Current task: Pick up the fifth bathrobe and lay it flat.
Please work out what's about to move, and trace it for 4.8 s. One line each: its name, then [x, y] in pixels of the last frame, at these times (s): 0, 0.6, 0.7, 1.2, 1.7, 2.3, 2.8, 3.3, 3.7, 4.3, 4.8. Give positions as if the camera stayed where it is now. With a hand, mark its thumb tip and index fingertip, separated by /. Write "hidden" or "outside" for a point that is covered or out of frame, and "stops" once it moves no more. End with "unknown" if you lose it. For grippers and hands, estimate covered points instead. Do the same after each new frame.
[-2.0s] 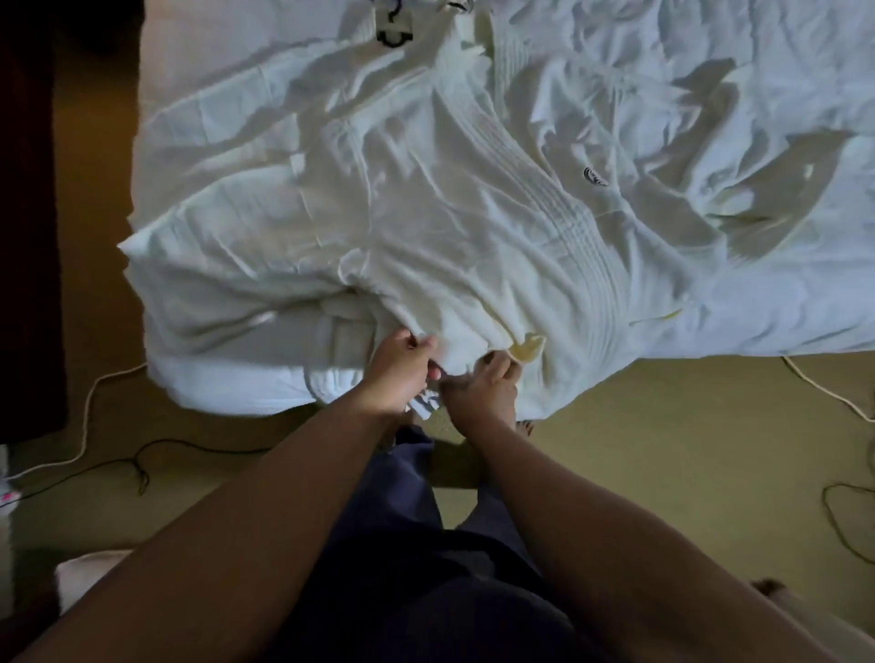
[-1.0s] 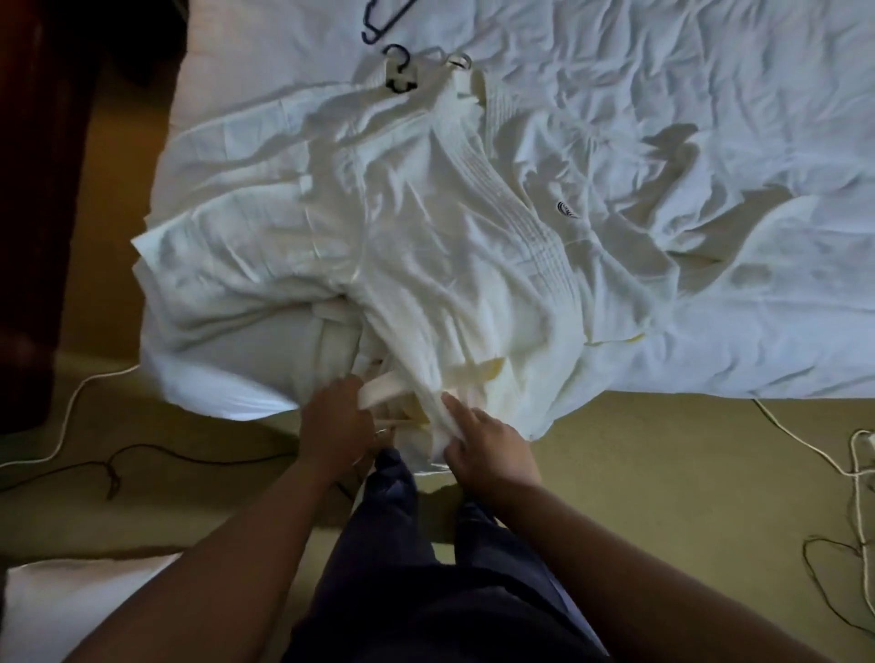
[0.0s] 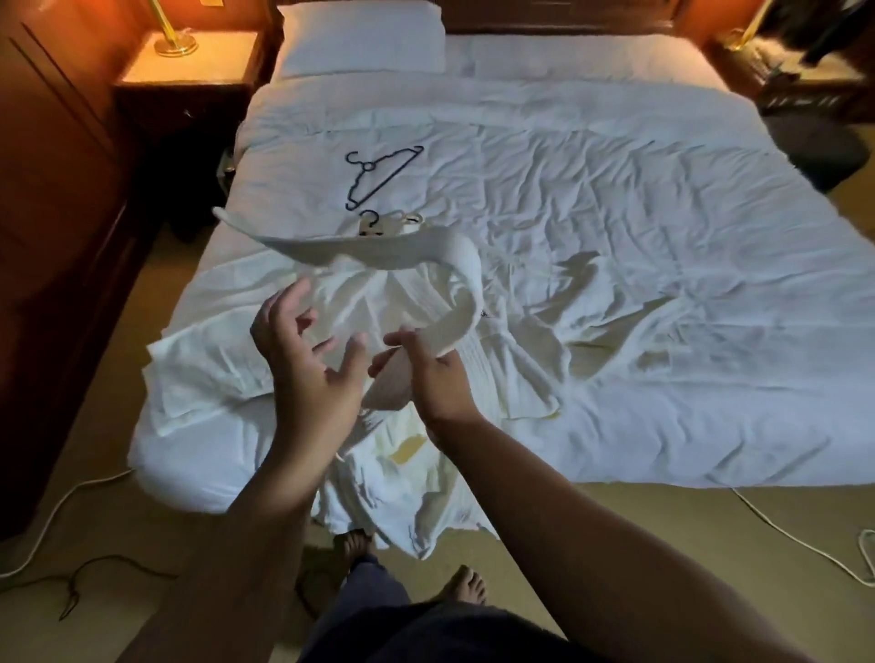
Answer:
white bathrobe with belt: [444, 349] [458, 322] [469, 314] [541, 269] [555, 297] [568, 300] [550, 276] [472, 293] [470, 292] [468, 303] [463, 308]
left hand: [360, 339]/[310, 281] [426, 305]/[441, 293] [429, 286]/[444, 265] [533, 305]/[497, 305] [530, 247]/[536, 249] [611, 243]/[645, 231] [527, 98]/[536, 16] outside [469, 150]/[481, 177] [463, 190]/[448, 210] [383, 186]/[396, 177]
right hand: [403, 333]/[387, 347] [516, 324]/[504, 332] [536, 355]/[528, 359] [568, 369]/[564, 380] [652, 287]/[650, 282] outside/[855, 200] [665, 99]/[657, 105] [402, 199]/[408, 180] [477, 149]/[470, 177] [484, 144]/[492, 178] [452, 144]/[464, 173]

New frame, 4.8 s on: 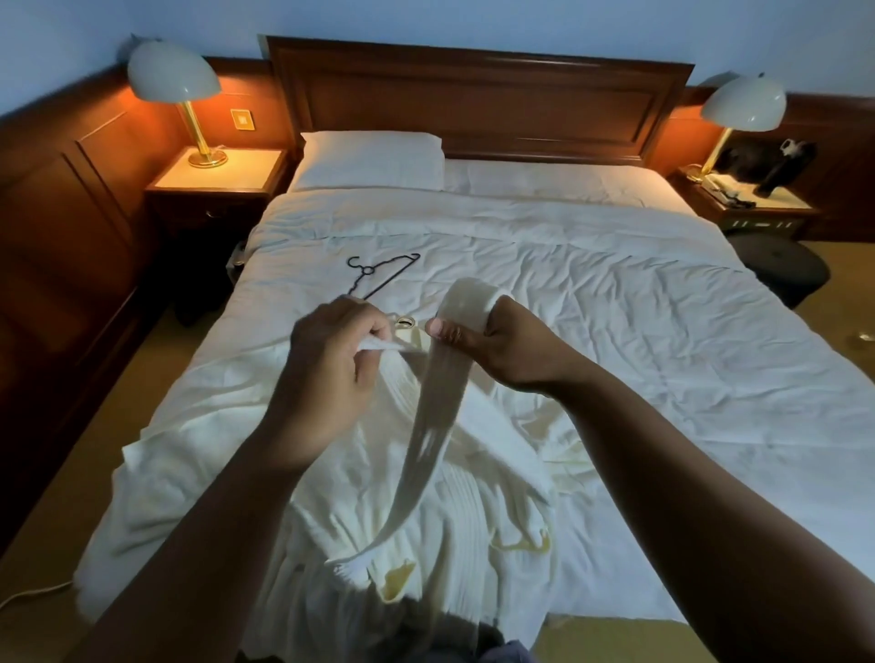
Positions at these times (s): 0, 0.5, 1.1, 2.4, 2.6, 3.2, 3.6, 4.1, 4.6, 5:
left hand: [368, 344]/[380, 341] [359, 351]/[367, 332] [363, 337]/[372, 358] [420, 409]/[390, 383] [394, 389]/[372, 380] [426, 455]/[425, 464] [327, 447]/[314, 452] [351, 549]/[349, 547] [240, 497]/[244, 518] [328, 551]/[331, 572]
right hand: [431, 318]/[442, 340] [413, 308]/[482, 353] [395, 282]/[423, 317] [430, 326]/[430, 339] [427, 390]/[445, 393] [420, 473]/[408, 463] [522, 456]/[543, 482] [498, 507]/[501, 523] [577, 493]/[577, 508] [555, 526]/[557, 541]

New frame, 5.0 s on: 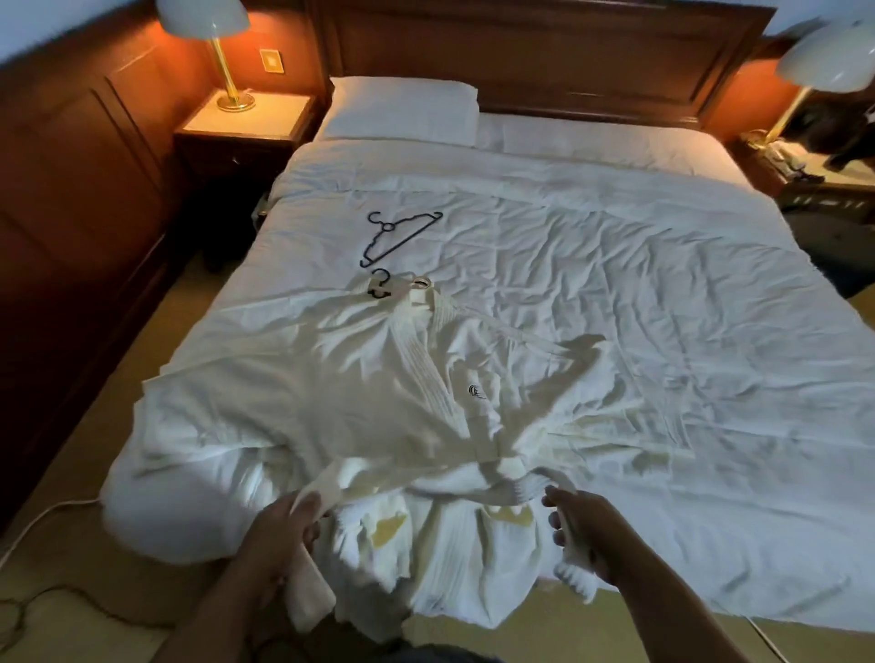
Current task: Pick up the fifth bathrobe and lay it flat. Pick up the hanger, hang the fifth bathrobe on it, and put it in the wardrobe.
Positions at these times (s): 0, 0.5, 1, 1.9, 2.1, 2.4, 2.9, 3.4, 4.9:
white bathrobe with belt: [431, 437] [430, 436] [437, 431] [437, 431] [437, 431] [437, 431] [437, 431] [441, 442] [452, 385]
dark red plastic hanger: [396, 235] [396, 235] [396, 235] [396, 235] [396, 235] [396, 234] [476, 262] [522, 317] [455, 288]
left hand: [317, 496]/[320, 515] [467, 636]/[465, 649] [453, 576]/[448, 549] [373, 285]/[372, 286] [373, 277]/[369, 280] [385, 277]/[379, 275] [452, 309]/[448, 306] [393, 324]/[382, 313] [425, 247]/[420, 268]
right hand: [545, 496]/[545, 511] [552, 594]/[559, 611] [568, 542]/[554, 527] [433, 297]/[427, 290] [447, 316]/[441, 304] [479, 356]/[471, 338] [464, 266]/[490, 285] [496, 330]/[546, 338] [481, 265]/[474, 264]

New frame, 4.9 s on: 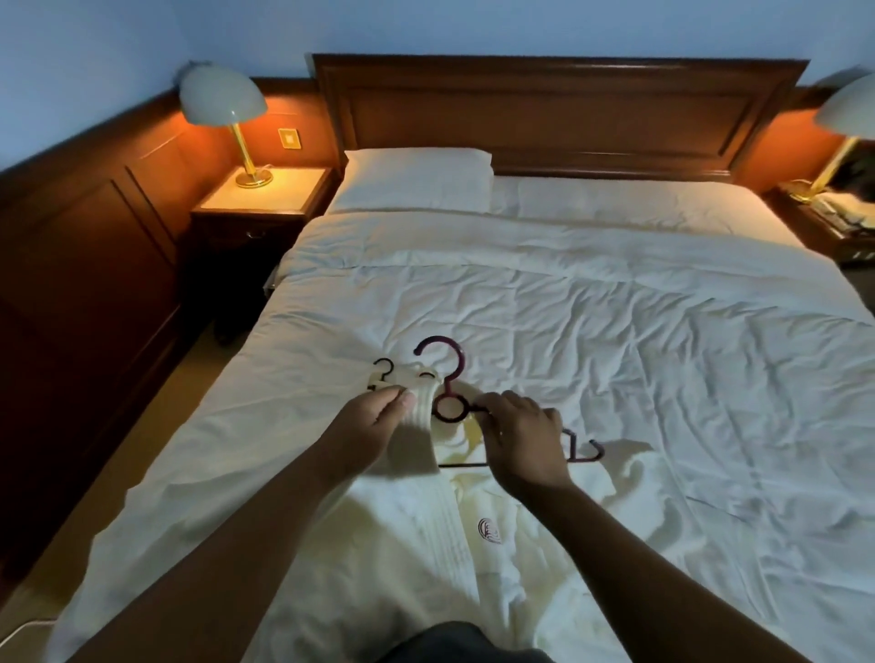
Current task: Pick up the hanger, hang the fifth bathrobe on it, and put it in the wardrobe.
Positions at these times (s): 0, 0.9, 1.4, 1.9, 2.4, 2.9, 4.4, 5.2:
dark red plastic hanger: [454, 431] [424, 451] [397, 432] [387, 419] [405, 435] [390, 445] [408, 456] [428, 444]
left hand: [409, 396]/[404, 419] [412, 426]/[384, 437] [380, 423]/[355, 427] [369, 414]/[350, 417] [388, 428]/[363, 428] [370, 440]/[349, 437] [424, 463]/[426, 452] [398, 367]/[400, 371]
right hand: [484, 414]/[475, 409] [509, 460]/[482, 432] [518, 450]/[510, 444] [545, 442]/[533, 438] [457, 437]/[455, 434] [511, 439]/[504, 427] [448, 414]/[461, 410] [463, 429]/[474, 439]

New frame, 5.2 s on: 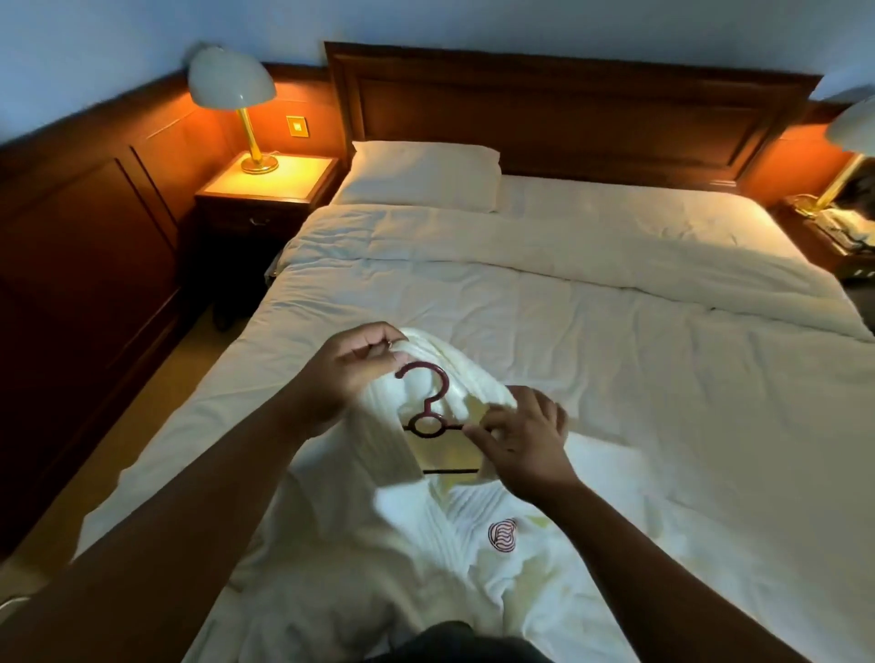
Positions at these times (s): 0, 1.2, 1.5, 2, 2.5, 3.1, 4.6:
white bathrobe with belt: [451, 554] [366, 637] outside hidden hidden hidden hidden
dark red plastic hanger: [429, 439] [412, 456] [388, 455] outside hidden hidden hidden
left hand: [406, 359]/[406, 363] [345, 455]/[307, 468] [279, 496]/[234, 527] unknown
right hand: [466, 425]/[476, 436] [428, 448]/[443, 410] [437, 538]/[441, 490] unknown

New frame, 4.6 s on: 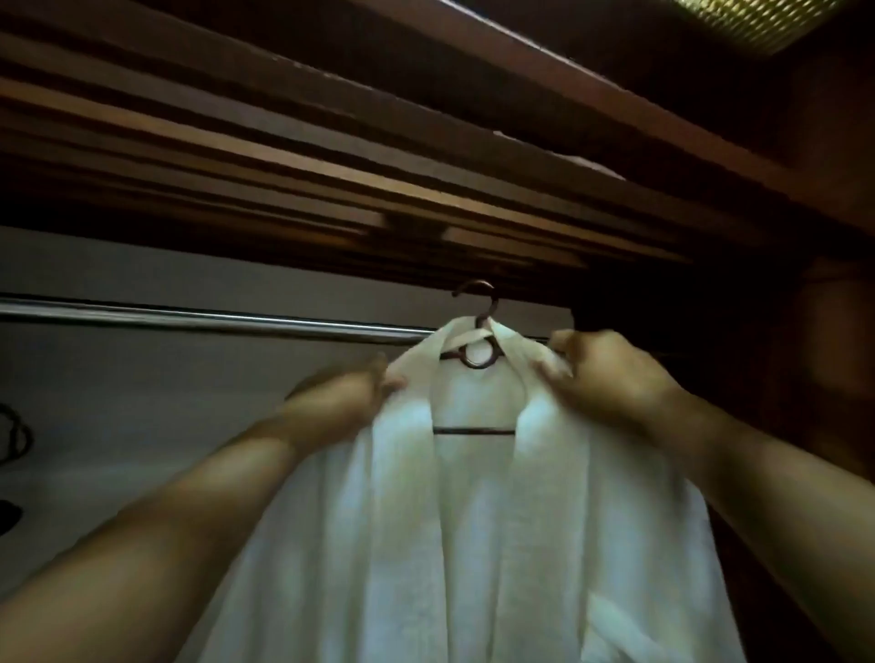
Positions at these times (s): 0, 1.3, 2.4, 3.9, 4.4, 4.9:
white bathrobe with belt: [472, 526] [484, 530] [486, 596] outside outside outside
dark red plastic hanger: [477, 369] [489, 421] [496, 419] [496, 419] hidden hidden
left hand: [407, 377]/[384, 387] [466, 386]/[449, 407] [426, 444]/[404, 432] unknown
right hand: [535, 355]/[549, 360] [548, 410]/[545, 432] [526, 458]/[561, 418] outside outside outside

